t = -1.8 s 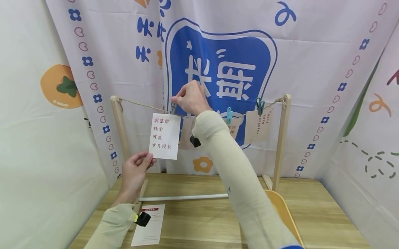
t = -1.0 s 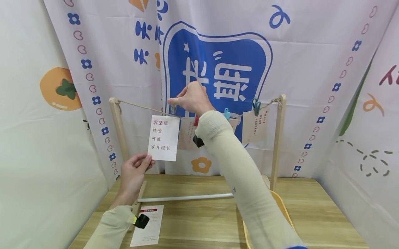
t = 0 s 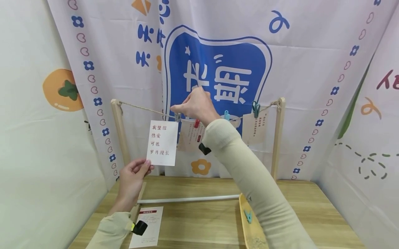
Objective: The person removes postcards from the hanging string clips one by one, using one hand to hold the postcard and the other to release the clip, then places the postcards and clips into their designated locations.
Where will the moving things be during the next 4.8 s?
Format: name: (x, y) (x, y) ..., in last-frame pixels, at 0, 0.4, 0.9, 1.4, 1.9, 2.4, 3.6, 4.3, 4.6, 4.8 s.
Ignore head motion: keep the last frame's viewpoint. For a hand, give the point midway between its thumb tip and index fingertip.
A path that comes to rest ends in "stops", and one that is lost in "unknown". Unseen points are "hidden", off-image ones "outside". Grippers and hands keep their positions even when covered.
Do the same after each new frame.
white postcard with large red characters: (162, 143) (161, 145) (161, 150) (159, 155) (161, 159) (163, 161) (163, 173) (164, 178) (165, 181) (166, 182)
gray clothespin: (178, 116) (180, 120) (183, 127) (186, 132) (192, 139) (198, 146) (217, 165) (222, 172) (225, 175) (227, 178)
left hand: (143, 159) (143, 161) (142, 167) (140, 172) (142, 176) (144, 178) (144, 190) (145, 195) (147, 197) (148, 199)
right hand: (172, 110) (174, 115) (179, 123) (180, 128) (186, 136) (192, 144) (211, 161) (215, 169) (218, 171) (220, 174)

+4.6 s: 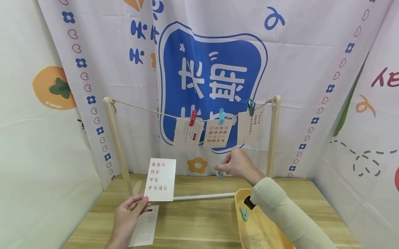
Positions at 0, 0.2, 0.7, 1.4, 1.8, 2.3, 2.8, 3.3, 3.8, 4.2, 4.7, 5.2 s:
white postcard with large red characters: (160, 180) (162, 181) (161, 186) (163, 194) (164, 198) (165, 202) (165, 206) (166, 211) (166, 214) (166, 216) (167, 218) (167, 219)
gray clothespin: (221, 174) (222, 177) (228, 182) (235, 190) (240, 194) (243, 199) (247, 203) (251, 205) (253, 208) stops
left hand: (142, 196) (143, 198) (144, 203) (145, 209) (148, 215) (149, 218) (150, 222) (151, 226) (152, 229) (152, 231) (153, 233) (154, 234)
right hand: (214, 170) (216, 172) (221, 178) (229, 186) (233, 190) (237, 195) (240, 198) (243, 200) stops

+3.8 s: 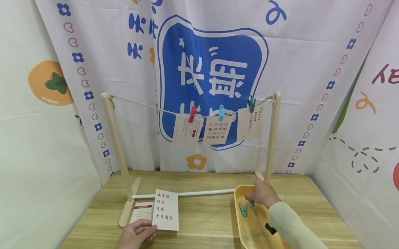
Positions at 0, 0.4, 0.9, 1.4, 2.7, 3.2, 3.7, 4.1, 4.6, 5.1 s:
white postcard with large red characters: (166, 210) (166, 212) (166, 215) (166, 216) (169, 217) stops
left hand: (152, 225) (152, 227) (153, 229) (153, 231) (153, 233) (151, 235) (150, 235) (150, 235) (152, 231) (152, 227)

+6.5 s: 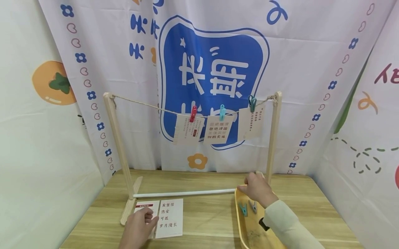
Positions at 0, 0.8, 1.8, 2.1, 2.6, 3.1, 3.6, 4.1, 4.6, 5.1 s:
left hand: (152, 216) (152, 201) (154, 186) (156, 183) (158, 176) (158, 170) (161, 161) (165, 152) (166, 145) (168, 145)
right hand: (237, 189) (229, 180) (222, 169) (220, 166) (217, 159) (212, 153) (206, 147) (203, 140) (198, 131) (196, 119)

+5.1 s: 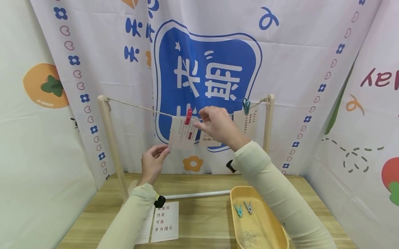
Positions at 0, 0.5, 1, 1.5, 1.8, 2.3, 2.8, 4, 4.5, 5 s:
right hand: (191, 121) (188, 113) (186, 110) (183, 113) (184, 113) (186, 110) (189, 107) (185, 106) (184, 108) (183, 111)

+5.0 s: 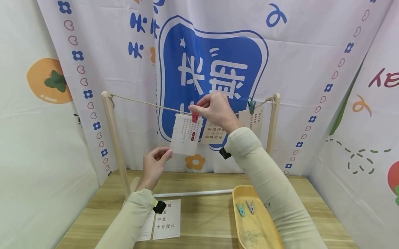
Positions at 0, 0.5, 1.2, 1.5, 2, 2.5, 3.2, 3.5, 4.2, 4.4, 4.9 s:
postcard with small text and red stamp: (186, 134) (185, 135) (183, 138) (182, 139) (181, 142) (183, 146) (184, 150) (185, 152) (186, 158) (187, 161) (187, 167)
red clothespin: (195, 116) (196, 118) (200, 124) (201, 127) (203, 131) (207, 138) (212, 151) (213, 156) (220, 165) (222, 168) (227, 175)
left hand: (166, 150) (166, 152) (165, 155) (165, 157) (164, 160) (165, 163) (167, 167) (167, 168) (168, 174) (169, 177) (169, 182)
right hand: (187, 109) (188, 112) (190, 117) (192, 120) (194, 124) (198, 133) (201, 145) (203, 151) (209, 158) (211, 161) (217, 169)

